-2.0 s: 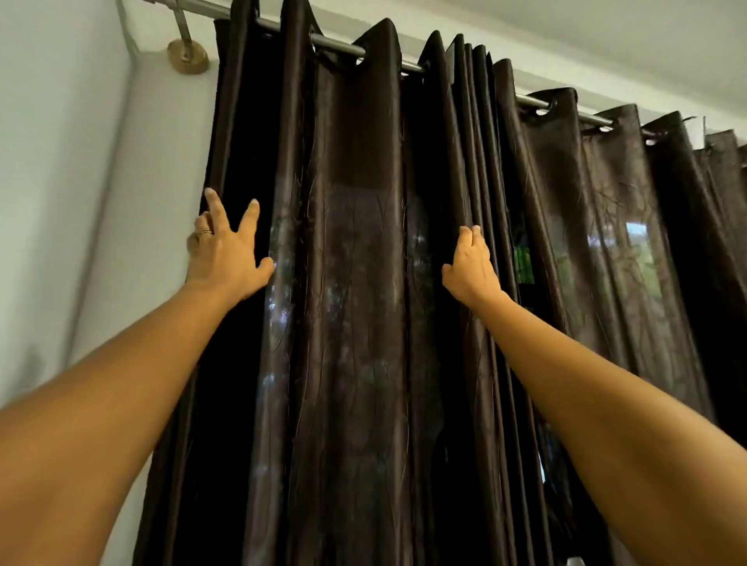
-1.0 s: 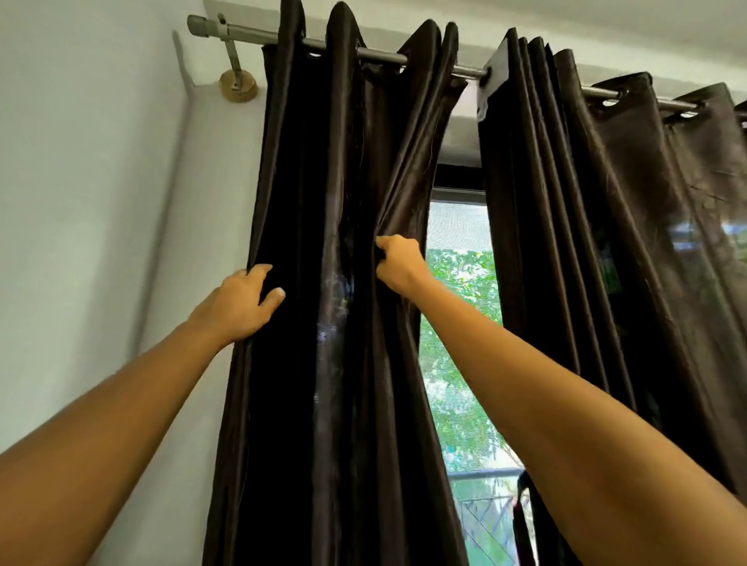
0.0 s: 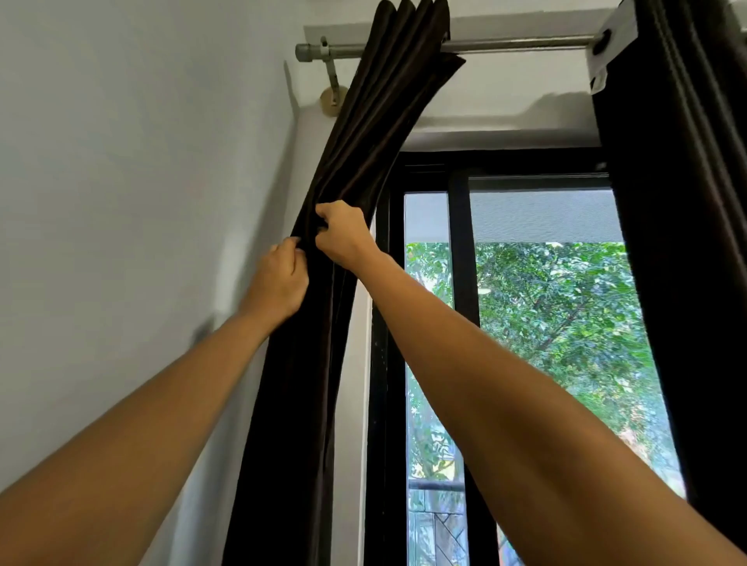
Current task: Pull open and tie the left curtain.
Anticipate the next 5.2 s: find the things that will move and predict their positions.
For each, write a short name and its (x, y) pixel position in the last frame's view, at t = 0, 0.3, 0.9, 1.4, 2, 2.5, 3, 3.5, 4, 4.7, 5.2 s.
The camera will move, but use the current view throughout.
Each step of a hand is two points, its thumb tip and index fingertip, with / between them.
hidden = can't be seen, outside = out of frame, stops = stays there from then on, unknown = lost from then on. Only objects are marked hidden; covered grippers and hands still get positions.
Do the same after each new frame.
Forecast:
dark brown curtain: (321, 286) (360, 295) (410, 322) (407, 333) (408, 406) (405, 455) (391, 491) (402, 528) (417, 565) outside outside
left hand: (299, 248)/(307, 252) (348, 264)/(339, 257) (385, 328)/(373, 301) (390, 337)/(374, 355) (402, 429)/(398, 436) (404, 493)/(400, 510) outside outside outside outside outside
right hand: (328, 235)/(322, 238) (360, 256)/(359, 238) (415, 272)/(436, 274) (424, 366)/(427, 369) (437, 448)/(428, 448) (427, 541)/(422, 531) outside outside outside outside outside

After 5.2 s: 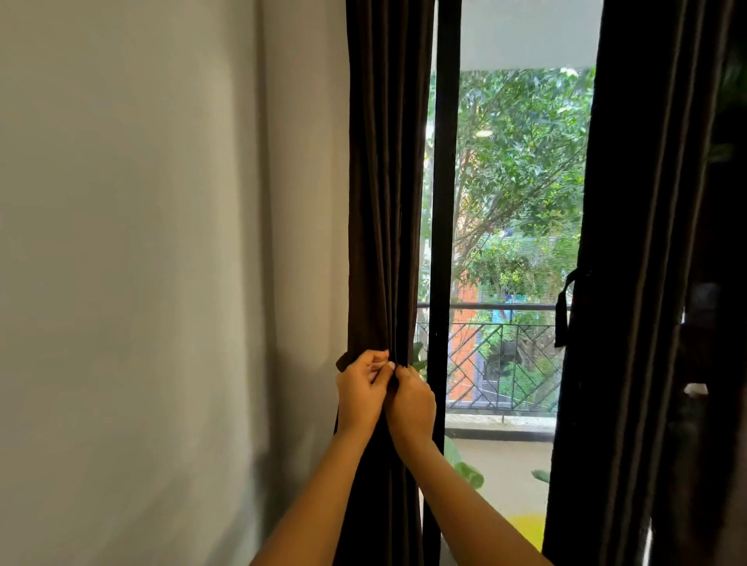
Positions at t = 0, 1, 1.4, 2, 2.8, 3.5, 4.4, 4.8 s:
dark brown curtain: (383, 292) (378, 296) (379, 309) (374, 300) (367, 303) (378, 309) stops
brown fabric curtain tie: (344, 362) (344, 362) (344, 362) (344, 362) hidden hidden (398, 391) (405, 393)
left hand: (389, 362)/(386, 349) (395, 353)/(391, 351) (383, 359)/(379, 358) (364, 361)/(362, 361) (375, 363)/(379, 355) (361, 364)/(364, 359) (384, 363)/(390, 368) (369, 375)/(382, 368)
right hand: (395, 374)/(390, 380) (373, 383)/(377, 378) (421, 368)/(410, 378) (406, 375)/(398, 360) (372, 383)/(373, 360) (401, 384)/(395, 377) (391, 399)/(390, 370) (392, 397)/(390, 384)

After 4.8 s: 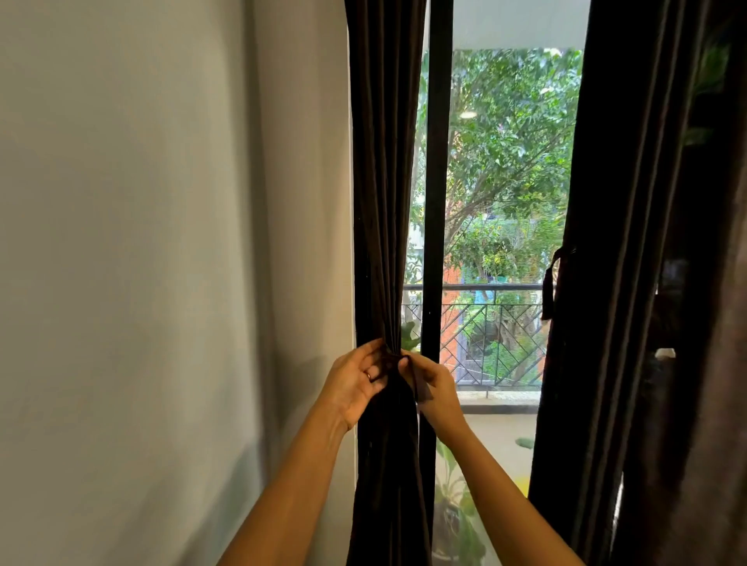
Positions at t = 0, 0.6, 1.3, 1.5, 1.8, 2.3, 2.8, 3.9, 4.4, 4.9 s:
brown fabric curtain tie: (406, 366) (402, 359) (395, 353) (391, 355) (387, 353) (390, 349) (389, 348) (384, 348) (386, 351) (391, 350)
left hand: (375, 349)/(387, 342) (386, 360)/(390, 372) (385, 353)/(389, 352) (378, 354)/(383, 354) (372, 352)/(371, 355) (377, 345)/(376, 346) (372, 345)/(381, 355) (365, 340)/(376, 348) (367, 343)/(354, 359) (369, 343)/(382, 359)
right hand: (397, 369)/(394, 358) (387, 362)/(383, 363) (411, 352)/(397, 356) (405, 353)/(392, 354) (402, 348)/(388, 362) (404, 345)/(392, 363) (400, 344)/(395, 346) (398, 343)/(398, 348) (392, 343)/(387, 358) (397, 347)/(395, 356)

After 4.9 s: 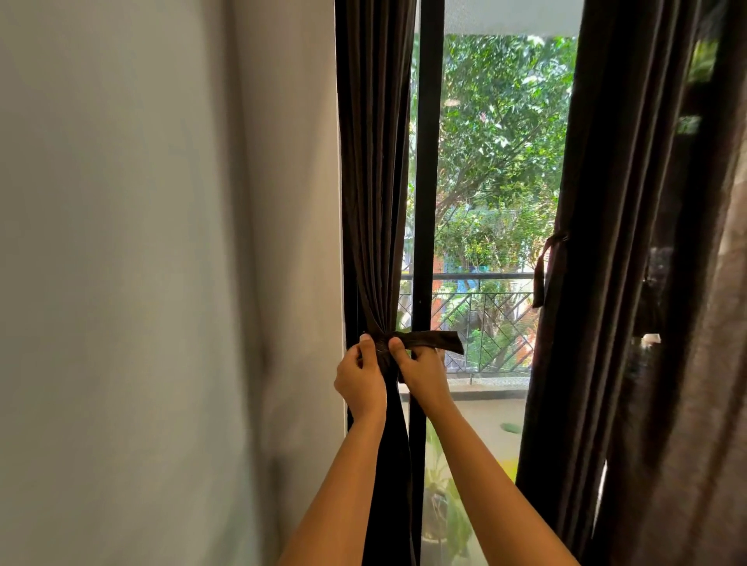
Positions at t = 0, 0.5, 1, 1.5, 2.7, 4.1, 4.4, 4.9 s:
brown fabric curtain tie: (385, 341) (389, 340) (389, 346) (394, 340) (391, 344) (404, 356) (403, 359) (396, 355)
left hand: (363, 335)/(376, 351) (369, 338)/(387, 358) (403, 364)/(394, 344) (391, 359)/(388, 358) (388, 343)/(375, 342) (404, 334)/(409, 322) (405, 340)/(407, 328) (392, 334)/(392, 333)
right hand: (392, 338)/(389, 347) (390, 334)/(400, 366) (394, 337)/(405, 346) (389, 339)/(392, 345) (395, 348)/(391, 357) (403, 350)/(399, 352) (395, 366)/(398, 359) (398, 365)/(395, 360)

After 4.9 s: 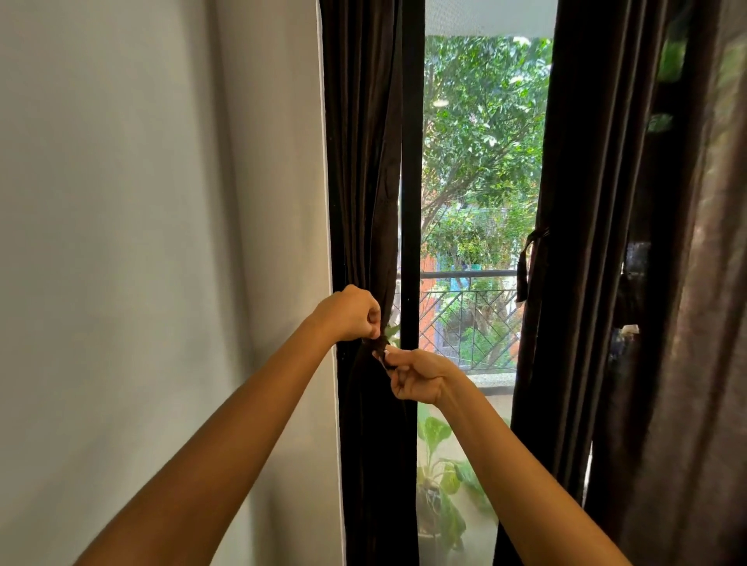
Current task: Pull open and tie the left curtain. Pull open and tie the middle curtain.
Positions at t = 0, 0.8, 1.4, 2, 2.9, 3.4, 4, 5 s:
dark brown curtain: (365, 271) (371, 269) (370, 260) (370, 234) (363, 245) stops
dark brown curtain: (575, 286) (575, 286) (575, 286) (575, 286) (575, 286) (575, 286) (691, 239) (710, 218)
brown fabric curtain tie: (377, 348) (383, 350) (380, 339) (380, 336) (374, 318) stops
brown fabric curtain tie: (523, 268) (523, 268) (523, 268) (523, 268) (523, 268) (523, 268) (554, 234) (568, 243)
left hand: (376, 329)/(376, 328) (381, 326)/(387, 321) (392, 306)/(385, 308) (376, 275)/(369, 276) (410, 293)/(417, 271) (465, 303)/(454, 298) (584, 256)/(558, 240) (588, 246)/(557, 244)
right hand: (382, 359)/(379, 354) (387, 365)/(398, 356) (389, 352)/(394, 367) (388, 358)/(394, 370) (380, 356)/(393, 357) (495, 304)/(504, 305) (636, 253)/(639, 248) (594, 257)/(610, 220)

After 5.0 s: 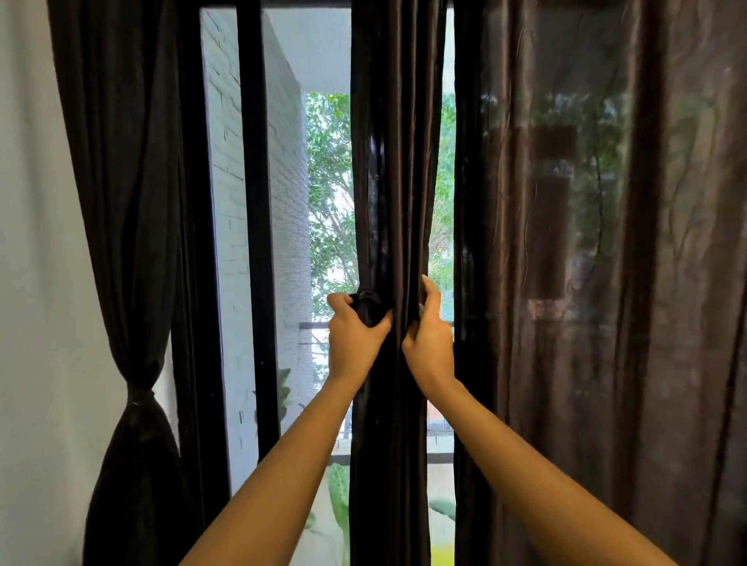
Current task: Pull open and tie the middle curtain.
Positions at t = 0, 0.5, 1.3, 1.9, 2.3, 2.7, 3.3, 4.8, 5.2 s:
brown fabric curtain tie: (366, 305) (345, 302) (365, 324) (369, 374) (363, 382) (358, 384) (371, 371) (377, 364) (377, 380)
left hand: (394, 309)/(357, 305) (355, 298)/(336, 289) (354, 280)/(352, 303) (380, 293)/(382, 281) (369, 290)/(367, 283) (370, 291)/(365, 284) (388, 293)/(379, 279) (376, 285)/(373, 279) (391, 283)/(393, 285)
right hand: (409, 323)/(424, 277) (371, 304)/(387, 288) (422, 328)/(416, 288) (387, 335)/(382, 296) (370, 328)/(377, 301) (393, 313)/(407, 280) (393, 318)/(389, 306) (412, 316)/(409, 295) (401, 318)/(396, 298)

